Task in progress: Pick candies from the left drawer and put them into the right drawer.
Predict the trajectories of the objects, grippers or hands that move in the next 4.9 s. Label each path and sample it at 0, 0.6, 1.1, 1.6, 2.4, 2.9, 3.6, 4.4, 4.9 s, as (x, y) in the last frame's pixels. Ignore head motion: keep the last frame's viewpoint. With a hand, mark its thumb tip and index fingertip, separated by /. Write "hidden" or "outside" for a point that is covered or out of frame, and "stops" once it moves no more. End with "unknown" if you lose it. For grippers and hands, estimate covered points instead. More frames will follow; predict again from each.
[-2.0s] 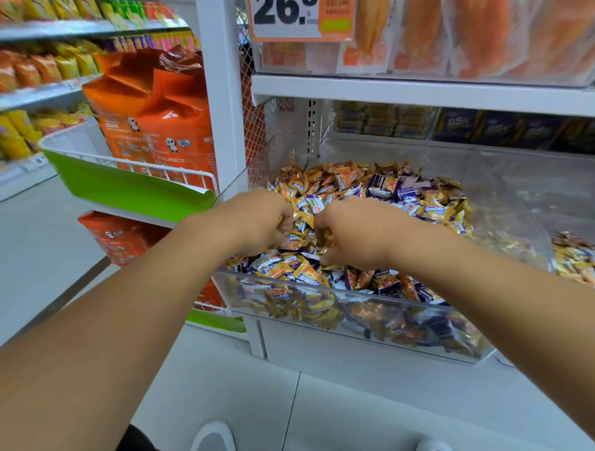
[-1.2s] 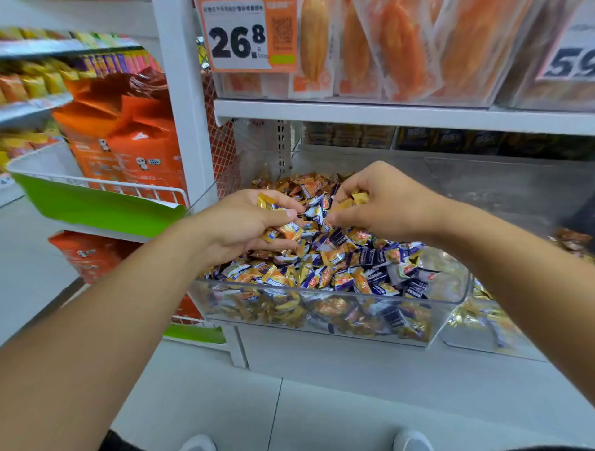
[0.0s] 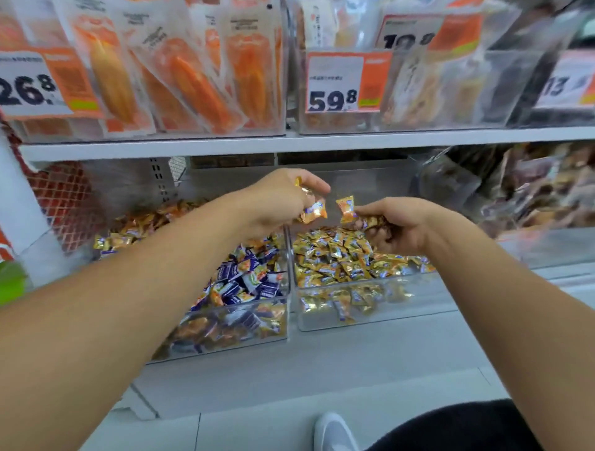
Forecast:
bunch of gold-wrapped candies: (358, 216) (391, 203) hidden hidden hidden hidden hidden hidden hidden
bunch of gold-wrapped candies: hidden hidden hidden hidden hidden hidden (107, 246) (92, 245) (82, 244)
bunch of gold-wrapped candies: hidden hidden hidden hidden (162, 256) hidden hidden (156, 229) (138, 239)
left hand: (310, 204)/(329, 195) (328, 202)/(333, 199) (194, 254)/(200, 241) (129, 297)/(134, 268) (126, 281)/(128, 265) (123, 266)/(128, 257) (97, 235)/(86, 254) (145, 293)/(133, 288) (99, 245)/(86, 248)
right hand: (352, 216)/(355, 223) (390, 183)/(359, 200) (267, 194)/(275, 203) (156, 292)/(152, 259) (148, 241)/(163, 251) (151, 274)/(152, 262) (121, 257)/(145, 262) (148, 224)/(144, 231) (125, 257)/(143, 260)

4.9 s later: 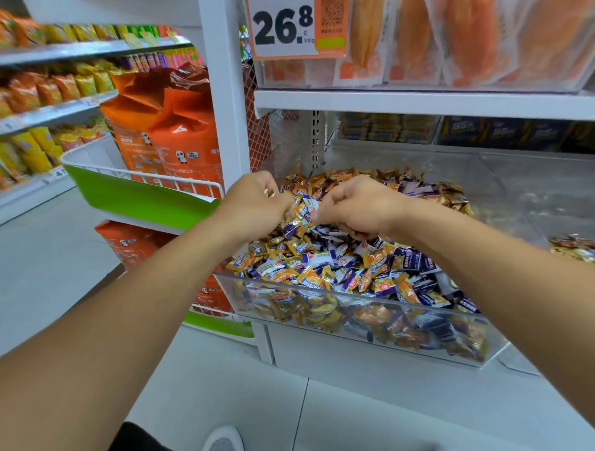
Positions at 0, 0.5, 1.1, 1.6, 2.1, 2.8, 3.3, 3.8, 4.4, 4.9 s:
bunch of gold-wrapped candies: (276, 196) (277, 208) (557, 182) hidden hidden hidden hidden hidden hidden hidden
bunch of gold-wrapped candies: (327, 202) (307, 208) outside outside hidden hidden hidden hidden hidden hidden
bunch of gold-wrapped candies: hidden hidden hidden hidden hidden hidden hidden hidden (388, 221) (395, 210)
left hand: (288, 200)/(280, 201) (291, 216)/(292, 211) (585, 205)/outside outside (327, 234)/(320, 208) (275, 228)/(280, 192) (295, 223)/(305, 229) (318, 257)/(315, 244) (327, 239)/(314, 238) (318, 256)/(301, 254)
right hand: (309, 217)/(326, 225) (298, 214)/(312, 227) outside outside (418, 243)/(389, 234) (276, 192)/(288, 208) (328, 209)/(325, 224) (369, 243)/(360, 229) (373, 247)/(379, 229) (381, 229)/(380, 230)

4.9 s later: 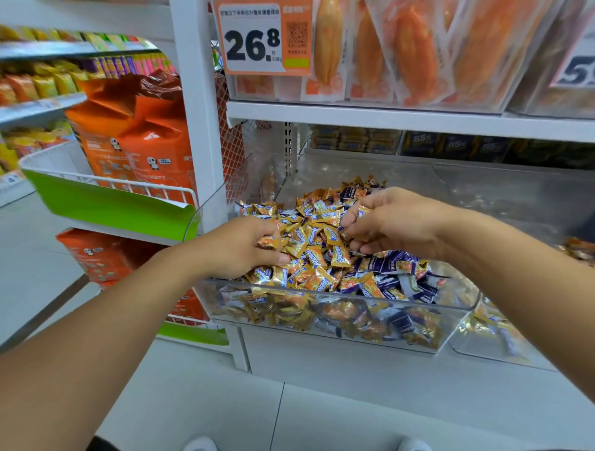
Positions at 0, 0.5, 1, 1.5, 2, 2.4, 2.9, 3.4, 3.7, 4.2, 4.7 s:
bunch of gold-wrapped candies: (270, 241) (266, 213) (267, 242) (266, 225) (259, 220) (275, 231) (254, 209) (259, 204) (389, 197) (541, 209) hidden
bunch of gold-wrapped candies: (359, 214) hidden hidden hidden (351, 225) (344, 223) (335, 220) (310, 205) (496, 199) (579, 250) (554, 223)
left hand: (290, 258)/(274, 257) (284, 212)/(276, 225) (299, 256)/(279, 264) (282, 231)/(264, 243) (292, 222)/(270, 240) (291, 240)/(269, 240) (262, 199)/(280, 203) (277, 196)/(275, 212) (423, 196)/(406, 217) (552, 204)/(539, 217) (514, 207)/(518, 206)
right hand: (347, 232)/(346, 232) (340, 234)/(355, 241) (337, 236)/(349, 243) (308, 248)/(344, 240) (316, 195)/(336, 220) (304, 257)/(339, 251) (307, 193)/(322, 214) (298, 203)/(318, 222) (474, 186)/(493, 199) (546, 223)/(538, 233) (551, 218)/(546, 233)

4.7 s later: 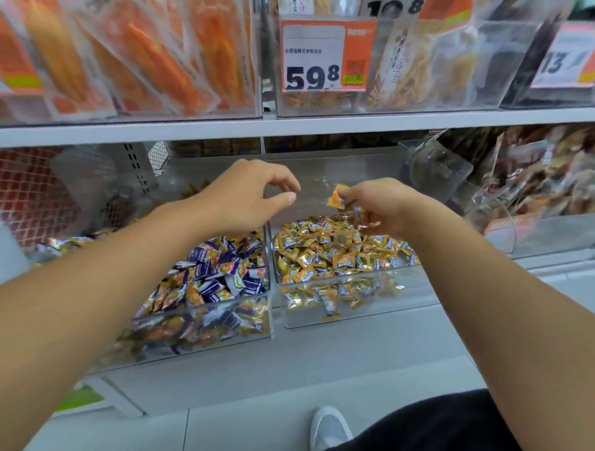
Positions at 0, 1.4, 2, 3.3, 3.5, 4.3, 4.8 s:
bunch of gold-wrapped candies: hidden hidden (62, 252) (99, 257) (104, 258) (58, 251) (215, 192)
bunch of gold-wrapped candies: hidden (117, 232) hidden hidden (129, 219) (121, 241) (285, 196)
left hand: (294, 195)/(301, 192) (96, 297)/(97, 281) (56, 243)/(55, 246) (60, 245)/(91, 242) (124, 265)/(107, 260) (57, 236)/(55, 249) (211, 182)/(205, 209)
right hand: (338, 196)/(340, 208) (117, 244)/(140, 250) (106, 207)/(115, 222) (151, 233)/(160, 227) (134, 212)/(153, 224) (121, 244)/(132, 241) (276, 202)/(275, 208)

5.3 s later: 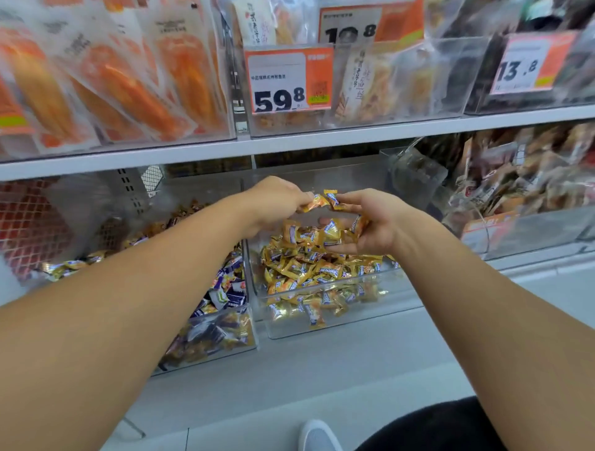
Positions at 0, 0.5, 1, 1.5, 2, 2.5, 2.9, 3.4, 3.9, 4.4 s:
bunch of gold-wrapped candies: hidden hidden hidden hidden hidden hidden hidden (165, 286) (166, 262) hidden
left hand: (314, 192)/(308, 211) (211, 207)/(218, 215) (99, 303)/(90, 253) (106, 290)/(90, 262) (100, 294)/(86, 281) (67, 293)/(77, 287) (80, 329)/(78, 329) (101, 329)/(91, 316) (96, 286)/(106, 293) (139, 296)/(118, 304)
right hand: (331, 202)/(325, 212) (314, 198)/(321, 202) (151, 259)/(133, 237) (74, 232)/(109, 231) (71, 272)/(109, 275) (109, 290)/(86, 268) (119, 320)/(113, 295) (151, 300)/(169, 279) (162, 256)/(152, 264) (147, 300)/(192, 274)

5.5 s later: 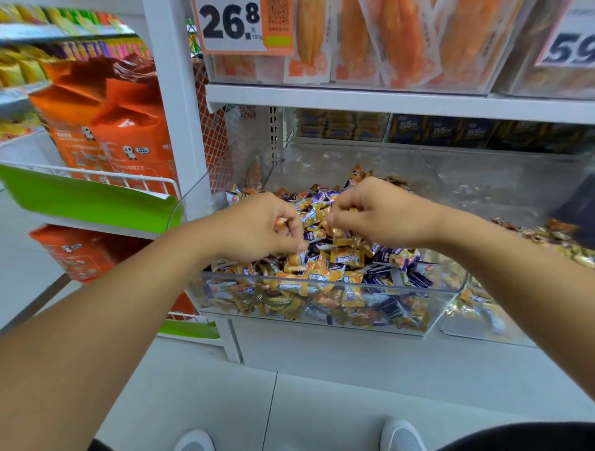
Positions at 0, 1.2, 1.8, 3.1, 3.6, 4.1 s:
bunch of gold-wrapped candies: (282, 225) (277, 187) (291, 190) hidden hidden hidden
bunch of gold-wrapped candies: (331, 220) (371, 198) (355, 195) hidden hidden hidden
left hand: (310, 248)/(299, 249) (290, 173)/(292, 182) (298, 184)/(293, 201) (471, 212)/(478, 197) (342, 208)/(342, 207) (271, 241)/(272, 218)
right hand: (325, 218)/(344, 234) (341, 180)/(344, 184) (348, 206)/(354, 211) (468, 255)/(444, 238) (471, 155)/(509, 172) (293, 242)/(295, 218)

